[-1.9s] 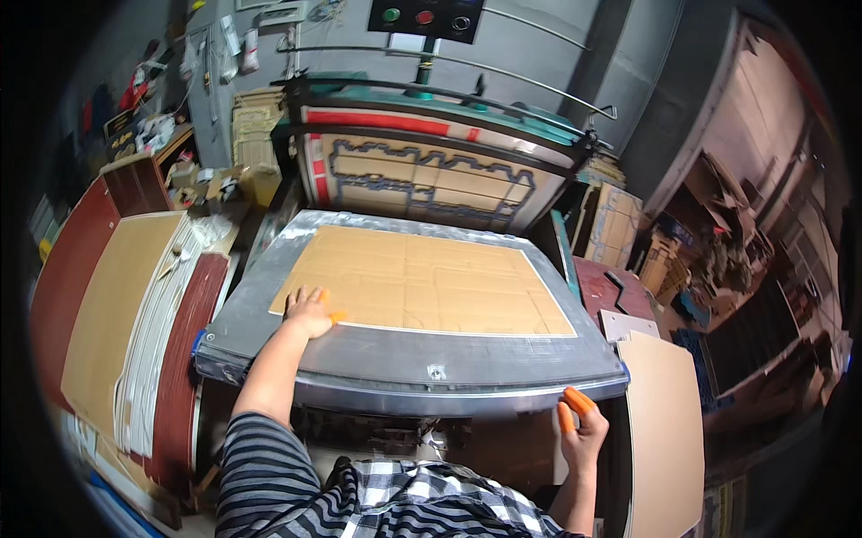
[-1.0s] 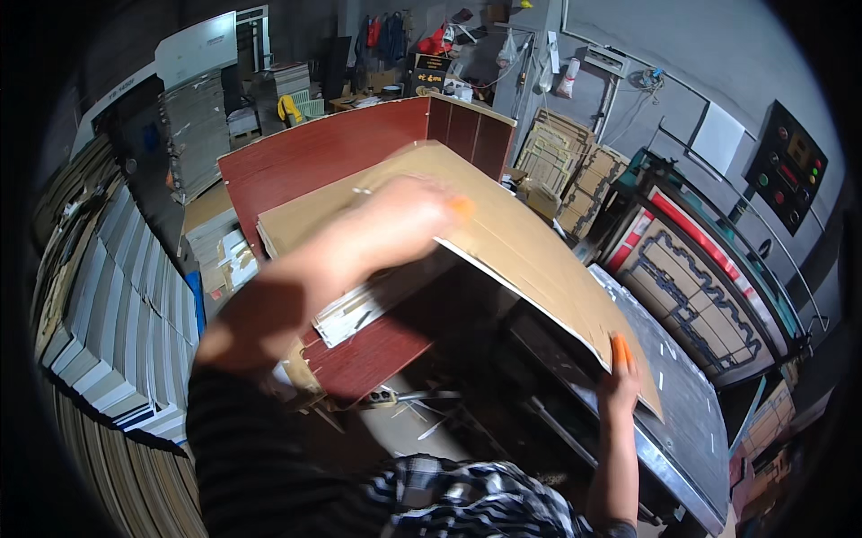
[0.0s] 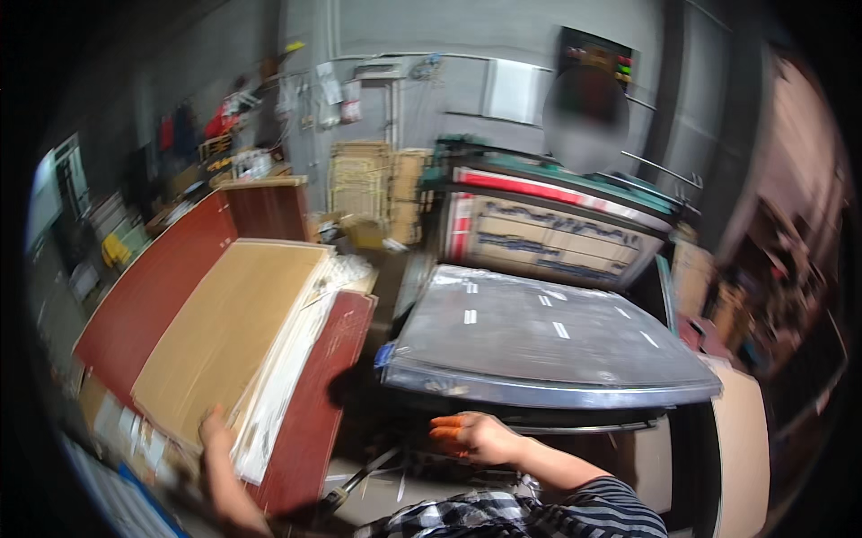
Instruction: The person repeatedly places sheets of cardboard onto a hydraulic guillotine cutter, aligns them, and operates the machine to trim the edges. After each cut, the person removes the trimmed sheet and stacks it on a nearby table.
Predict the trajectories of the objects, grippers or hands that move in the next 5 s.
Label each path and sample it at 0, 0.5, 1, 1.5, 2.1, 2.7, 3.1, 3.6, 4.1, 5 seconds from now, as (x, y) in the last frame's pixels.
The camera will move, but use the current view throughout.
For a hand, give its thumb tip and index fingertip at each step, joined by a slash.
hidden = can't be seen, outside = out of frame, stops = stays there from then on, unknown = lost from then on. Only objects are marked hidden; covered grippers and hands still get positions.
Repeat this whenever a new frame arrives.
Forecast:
brown cardboard sheet: (741, 451) (741, 451) (749, 439) (751, 303) (597, 332) (568, 313) (583, 315) (572, 314) (567, 315) (566, 311)
left hand: (222, 425)/(215, 411) (348, 343)/(329, 315) (549, 343)/(556, 317) (598, 322)/(616, 296) (520, 373)/(508, 352) (506, 347)/(489, 331) (560, 369)/(544, 343) (557, 360)/(544, 338) (536, 346)/(522, 326) (587, 370)/(571, 354)
right hand: (455, 449)/(438, 433) (713, 468)/(738, 461) (720, 472)/(728, 473) (769, 389)/(775, 373) (623, 382)/(617, 369) (590, 364)/(593, 351) (589, 359)/(589, 348) (606, 351)/(611, 335) (607, 353)/(614, 345) (609, 143)/(611, 120)

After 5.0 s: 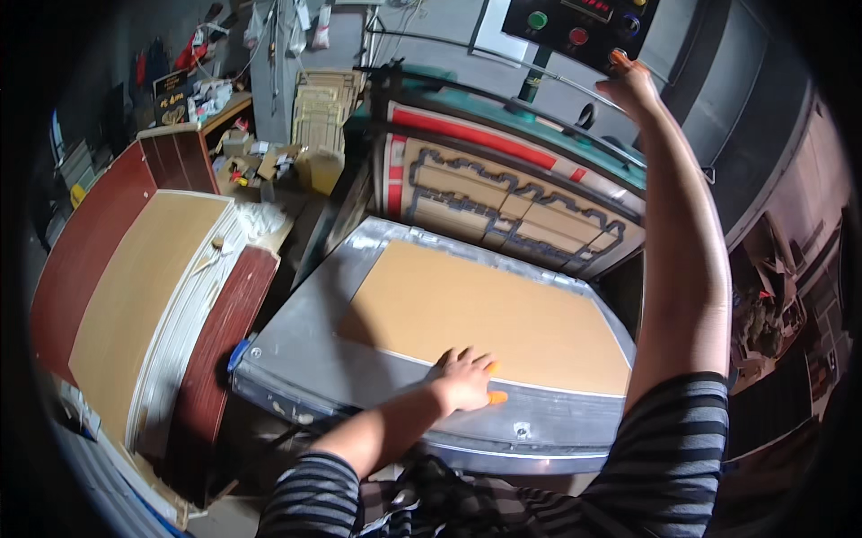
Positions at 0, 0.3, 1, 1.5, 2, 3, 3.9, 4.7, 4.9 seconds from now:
brown cardboard sheet: (488, 316) (498, 302) hidden hidden hidden (506, 427) (90, 346) (163, 309) (163, 309)
left hand: (504, 397)/(492, 365) (514, 358)/(497, 335) (471, 431)/(485, 417) (429, 457)/(440, 438) (458, 487)/(471, 464) (397, 416)/(398, 398) (125, 401)/(118, 388) (206, 308)/(204, 274) (336, 329)/(353, 283)
right hand: (599, 85)/(607, 55) (658, 178)/(678, 117) (594, 508)/(606, 505) (626, 510)/(636, 512) (696, 380)/(706, 366) (611, 464)/(612, 453) (186, 361)/(177, 340) (632, 524)/(664, 519) (632, 525)/(657, 521)

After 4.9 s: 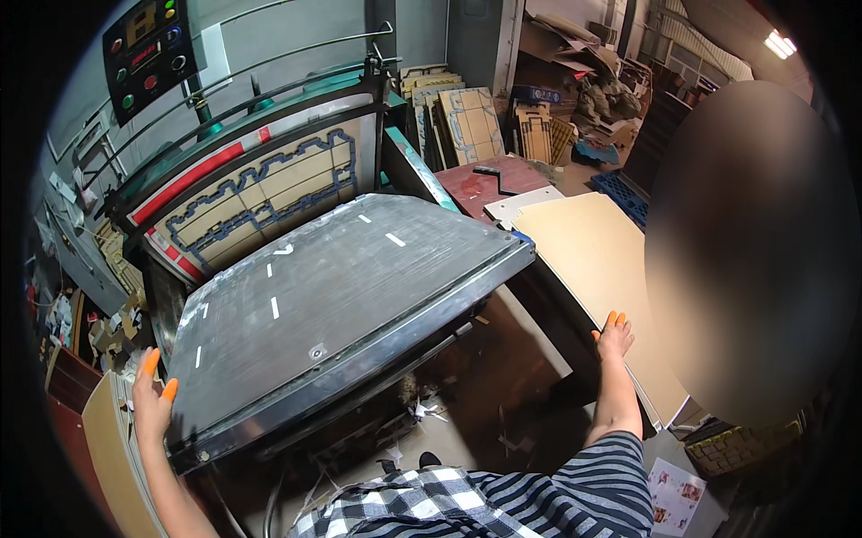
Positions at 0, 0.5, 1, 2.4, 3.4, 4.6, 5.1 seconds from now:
brown cardboard sheet: (613, 276) (600, 185) (271, 255) (249, 298) (276, 284) (246, 293) (267, 280)
left hand: (170, 387)/(155, 352) (215, 366)/(206, 330) (242, 320)/(217, 292) (251, 376)/(234, 369) (302, 338)/(286, 318) (320, 337)/(303, 318) (321, 346)/(301, 323)
right hand: (593, 336)/(615, 313) (641, 222)/(645, 225) (365, 265)/(361, 252) (320, 326)/(322, 299) (400, 259)/(419, 245) (202, 93)/(196, 65) (177, 127)/(163, 89)

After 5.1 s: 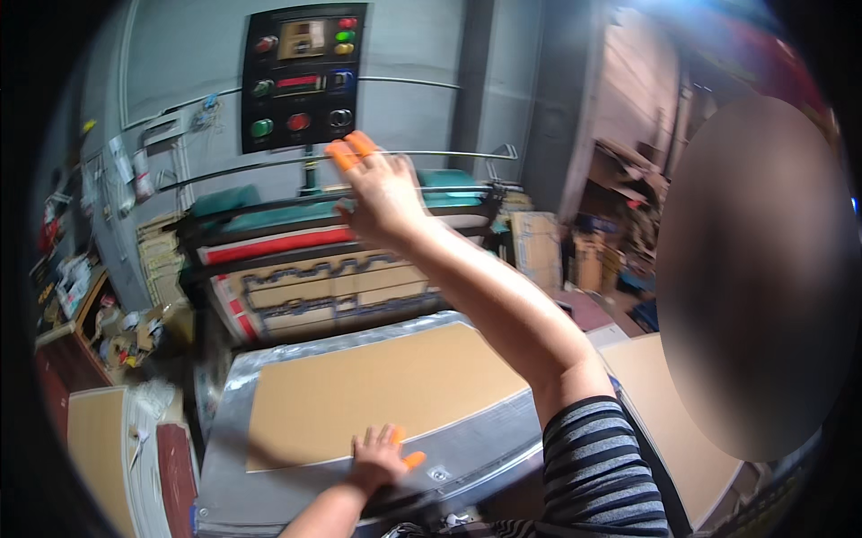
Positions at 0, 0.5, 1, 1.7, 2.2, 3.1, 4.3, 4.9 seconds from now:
brown cardboard sheet: (384, 390) hidden hidden hidden (383, 401) (188, 456) hidden hidden
left hand: (421, 461)/(397, 432) (415, 346)/(414, 332) (409, 459)/(405, 448) (385, 377)/(376, 350) (338, 467)/(306, 446) (130, 523)/(126, 505) unknown
right hand: (343, 201)/(338, 145) (526, 450)/(525, 407) (516, 513)/(518, 506) (538, 488)/(537, 470) (539, 488)/(539, 473) (364, 483)/(325, 467) (511, 477)/(512, 456) (645, 467)/(659, 460)

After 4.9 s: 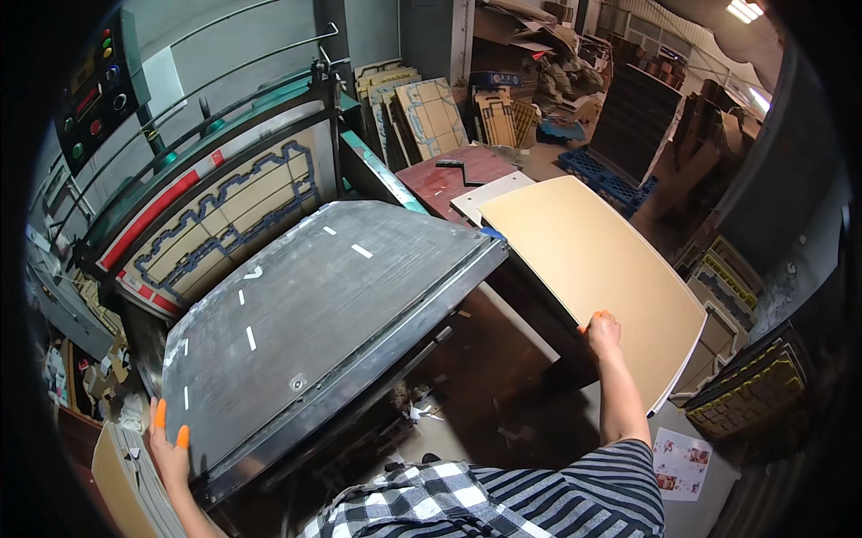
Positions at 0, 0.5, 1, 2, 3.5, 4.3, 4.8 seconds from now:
brown cardboard sheet: (599, 276) (400, 160) (252, 329) (246, 319) (236, 326) hidden hidden
left hand: (178, 434)/(161, 403) (204, 389)/(175, 363) (239, 406)/(226, 393) (275, 379)/(262, 361) (296, 379)/(280, 357) (228, 298)/(223, 290) (234, 398)/(224, 391)
right hand: (580, 330)/(595, 320) (549, 245)/(538, 225) (336, 344)/(336, 320) (320, 322)/(319, 304) (157, 89)/(146, 71) (440, 304)/(437, 278) (364, 342)/(360, 320)

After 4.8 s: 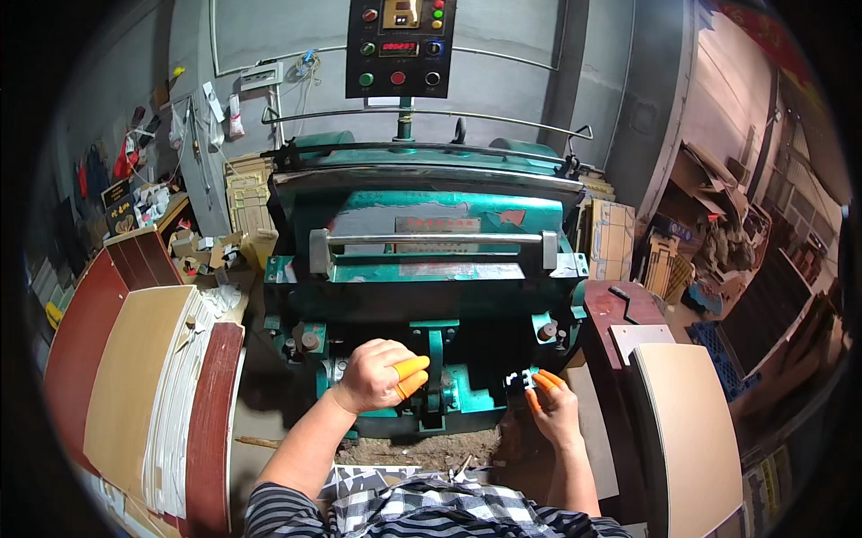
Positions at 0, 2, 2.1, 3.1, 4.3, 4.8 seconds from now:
brown cardboard sheet: (691, 430) (691, 430) (691, 430) (691, 430) (550, 272) (422, 341)
left hand: (424, 376)/(422, 365) (86, 437)/(83, 417) (85, 450)/(79, 429) (143, 449)/(129, 424) (404, 322)/(397, 284) (367, 381)/(359, 357)
right hand: (528, 395)/(537, 377) (241, 372)/(211, 348) (218, 367)/(190, 346) (515, 424)/(514, 411) (640, 385)/(643, 374) (486, 389)/(492, 374)

